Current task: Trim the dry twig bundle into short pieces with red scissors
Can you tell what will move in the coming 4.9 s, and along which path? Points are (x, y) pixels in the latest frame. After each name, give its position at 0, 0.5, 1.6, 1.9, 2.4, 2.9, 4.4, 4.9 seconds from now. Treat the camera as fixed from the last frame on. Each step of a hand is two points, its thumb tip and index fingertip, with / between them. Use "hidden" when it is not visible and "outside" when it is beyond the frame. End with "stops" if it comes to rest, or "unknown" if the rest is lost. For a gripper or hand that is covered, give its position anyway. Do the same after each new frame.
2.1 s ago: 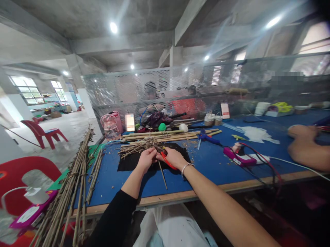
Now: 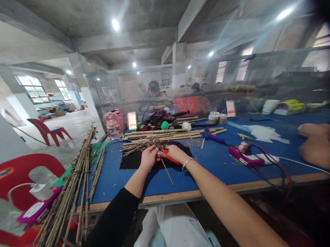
left hand: (161, 148)/(160, 147) (161, 148)/(160, 146) (160, 149)/(159, 146) (160, 149)/(158, 150) (160, 149)/(157, 150) (161, 151)/(161, 152) (161, 150)/(161, 151) (161, 151)/(158, 154)

